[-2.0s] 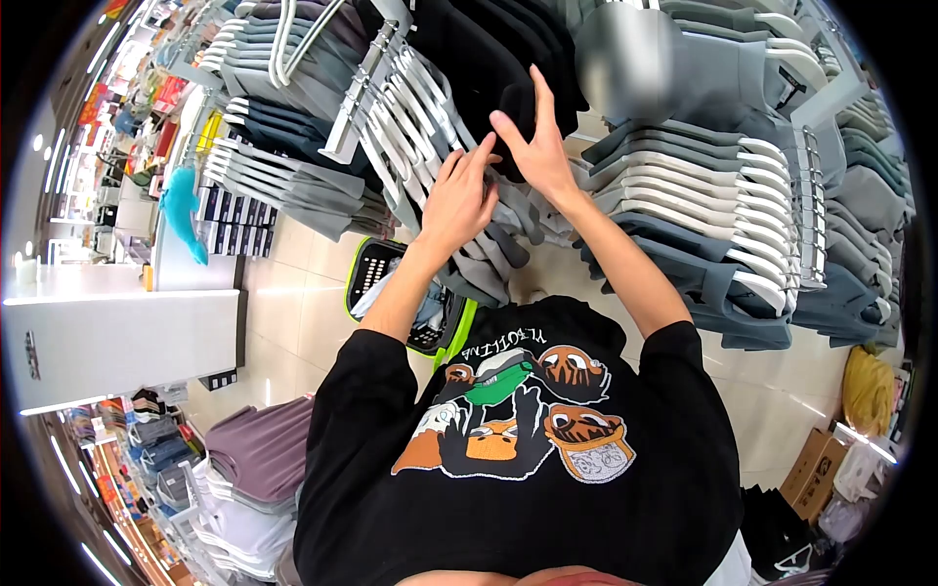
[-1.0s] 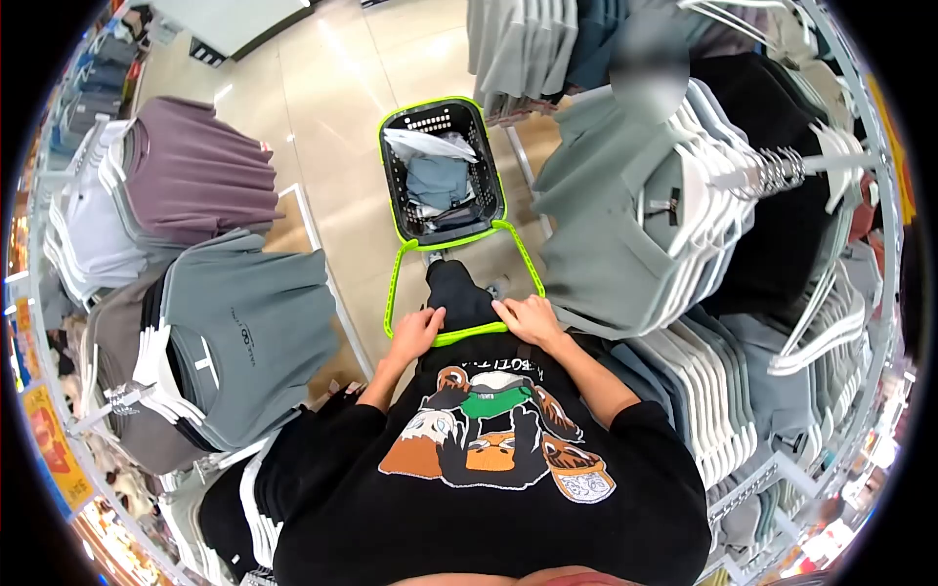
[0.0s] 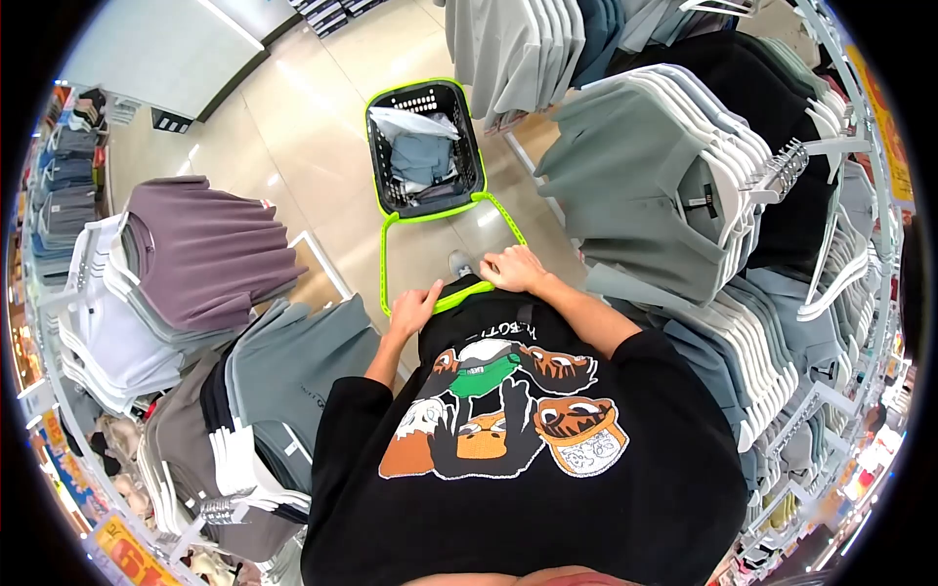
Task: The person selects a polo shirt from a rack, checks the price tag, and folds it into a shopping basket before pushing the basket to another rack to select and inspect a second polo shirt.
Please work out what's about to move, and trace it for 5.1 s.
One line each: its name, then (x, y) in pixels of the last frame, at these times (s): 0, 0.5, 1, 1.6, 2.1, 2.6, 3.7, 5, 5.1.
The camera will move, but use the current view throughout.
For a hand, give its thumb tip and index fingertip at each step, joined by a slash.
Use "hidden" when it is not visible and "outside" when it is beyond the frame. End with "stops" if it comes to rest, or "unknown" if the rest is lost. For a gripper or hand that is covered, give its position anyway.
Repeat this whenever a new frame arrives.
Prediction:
black shopping basket with green handle: (425, 149) (409, 138) (390, 107) (383, 71) (400, 47) (400, 47) (400, 47) (400, 47) (390, 49)
left hand: (440, 284)/(429, 305) (426, 277)/(419, 296) (420, 220)/(416, 250) (382, 148)/(380, 175) (429, 35)/(425, 49) (537, 14)/(540, 8) (519, 12)/(522, 10) (378, 108)/(377, 115) (373, 123)/(370, 143)
right hand: (483, 266)/(493, 269) (466, 256)/(481, 258) (467, 186)/(474, 190) (436, 111)/(440, 120) (466, 33)/(464, 36) (531, 24)/(527, 28) (629, 20)/(627, 18) (433, 68)/(434, 63) (417, 88)/(420, 85)

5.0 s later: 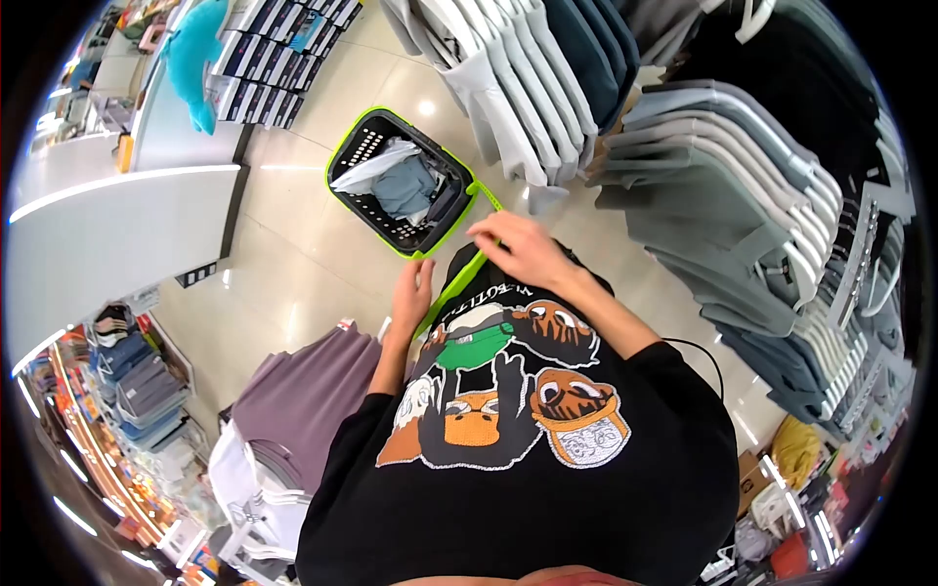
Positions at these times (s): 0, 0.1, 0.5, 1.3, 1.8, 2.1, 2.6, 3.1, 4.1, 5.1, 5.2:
black shopping basket with green handle: (402, 182) (395, 183) (380, 195) (381, 237) (323, 186) (315, 155) (284, 121) (279, 78) outside outside outside
left hand: (429, 263)/(430, 264) (433, 278)/(439, 292) (457, 317)/(461, 332) (479, 347)/(480, 359) (342, 322)/(332, 319) (307, 300)/(292, 312) (250, 240)/(233, 248) (228, 158)/(212, 162) (250, 63)/(237, 64) outside outside
right hand: (482, 242)/(479, 231) (470, 253)/(467, 241) (487, 309)/(500, 290) (515, 350)/(533, 326) (386, 328)/(402, 318) (345, 307)/(365, 302) (280, 257)/(295, 251) (250, 185)/(263, 177) (250, 77)/(266, 81) outside outside

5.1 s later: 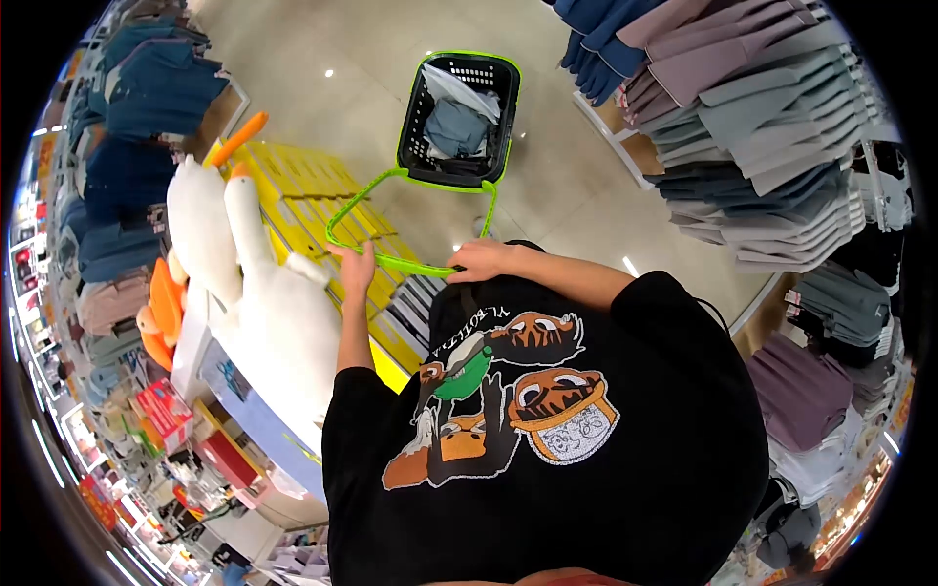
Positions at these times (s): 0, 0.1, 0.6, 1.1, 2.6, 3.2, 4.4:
black shopping basket with green handle: (459, 120) (458, 110) (454, 67) (482, 36) outside outside outside
left hand: (371, 241)/(324, 246) (361, 221)/(315, 225) (329, 119)/(295, 122) (367, 51)/(354, 47) outside outside outside
right hand: (453, 280)/(453, 269) (437, 264)/(440, 255) (389, 166)/(388, 159) (408, 78)/(423, 87) outside outside outside

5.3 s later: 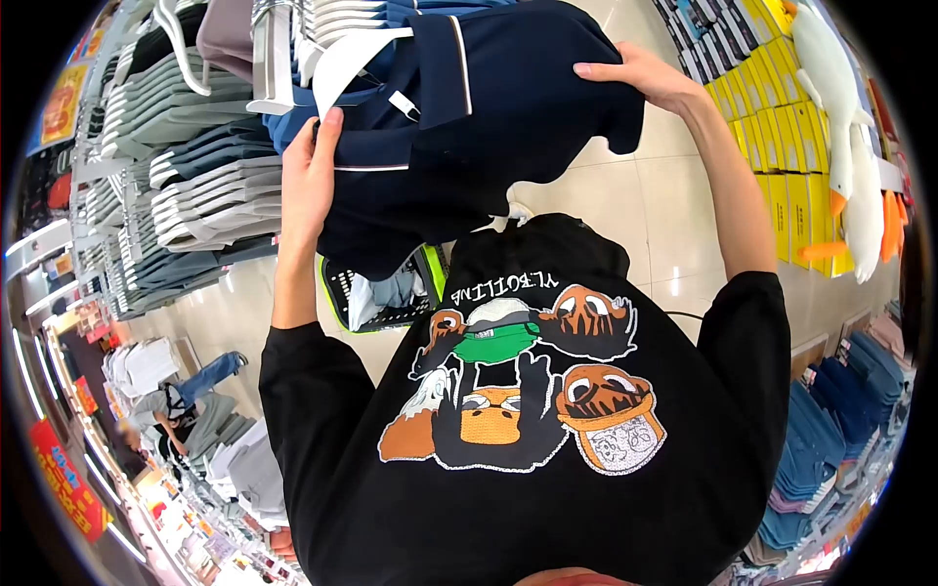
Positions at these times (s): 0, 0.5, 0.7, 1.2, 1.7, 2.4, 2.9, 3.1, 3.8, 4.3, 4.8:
navy polo shirt on a white hanger: (469, 129) (476, 120) (473, 121) (469, 136) (473, 156) (515, 187) (525, 166) (523, 171) (543, 169) (516, 169) (494, 175)
left hand: (334, 110)/(338, 141) (339, 107)/(356, 127) (343, 104)/(361, 124) (350, 141)/(341, 162) (363, 188)/(364, 190) (376, 185)/(370, 197) (393, 171)/(386, 193) (393, 177)/(388, 193) (386, 180)/(367, 184) (392, 200)/(381, 195) (386, 253)/(375, 240)
right hand: (581, 64)/(590, 61) (620, 63)/(624, 83) (618, 86)/(601, 92) (575, 135)/(585, 145) (573, 182)/(560, 182) (681, 251)/(674, 253) (702, 237)/(689, 226) (695, 238)/(684, 226) (726, 238)/(714, 245) (724, 316)/(695, 284) (707, 329)/(674, 291)

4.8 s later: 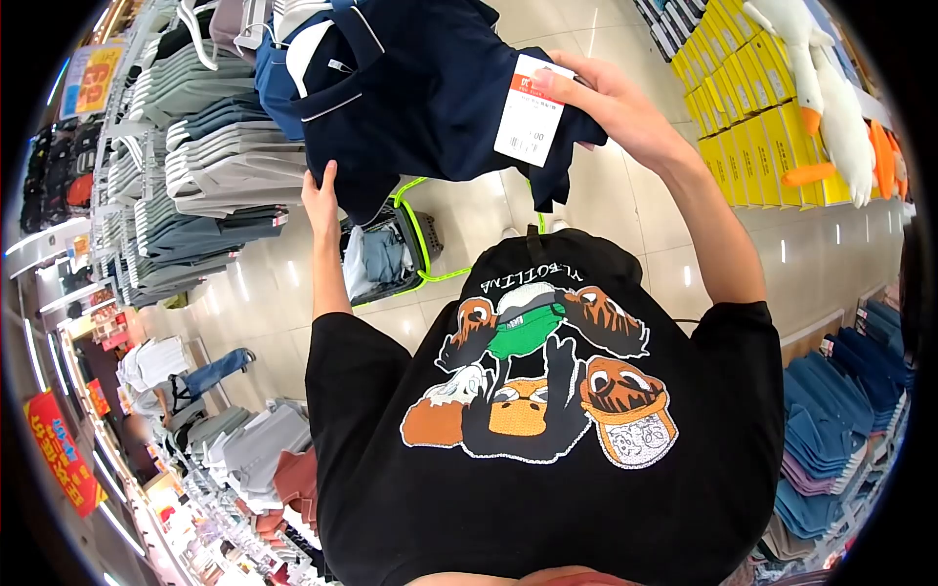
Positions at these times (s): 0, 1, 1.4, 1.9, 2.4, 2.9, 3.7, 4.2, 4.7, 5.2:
navy polo shirt on a white hanger: (432, 105) (400, 97) (412, 116) (401, 147) (396, 140) (403, 117) (371, 109) (334, 110) (324, 147) (321, 200)
left hand: (333, 160)/(329, 158) (512, 139)/(503, 131) (460, 151)/(451, 176) (335, 233)/(344, 213) (299, 223)/(302, 212) (304, 235)/(302, 227) (299, 117)/(276, 105) (288, 118)/(289, 122) (339, 236)/(328, 200) (279, 181)/(275, 178)
right hand: (540, 80)/(522, 85) (531, 68)/(511, 81) (549, 65)/(536, 72) (643, 59)/(625, 50) (627, 71)/(617, 70) (630, 78)/(619, 68) (490, 118)/(492, 110) (446, 138)/(448, 135) (305, 207)/(330, 161) (315, 167)/(304, 157)

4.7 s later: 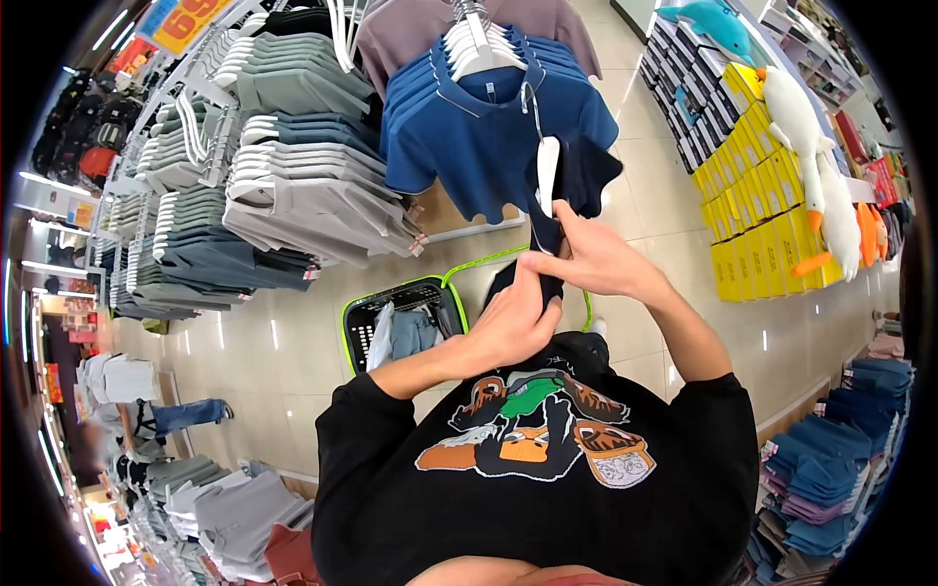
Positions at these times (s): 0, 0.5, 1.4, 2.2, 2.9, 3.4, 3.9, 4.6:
navy polo shirt on a white hanger: (564, 205) (523, 257) (510, 194) (509, 190) (469, 191) (514, 179) (524, 227) (540, 226)
left hand: (558, 299)/(542, 259) (437, 223)/(427, 219) (433, 170)/(416, 181) (476, 239)/(479, 241) (372, 212)/(392, 211) (550, 307)/(531, 260) (489, 203)/(505, 207) (460, 223)/(469, 216)
right hand: (535, 259)/(550, 221) (577, 222)/(552, 207) (552, 128)/(561, 116) (494, 261)/(504, 228) (559, 238)/(563, 227) (524, 217)/(528, 224) (525, 273)/(534, 232) (573, 212)/(581, 233)

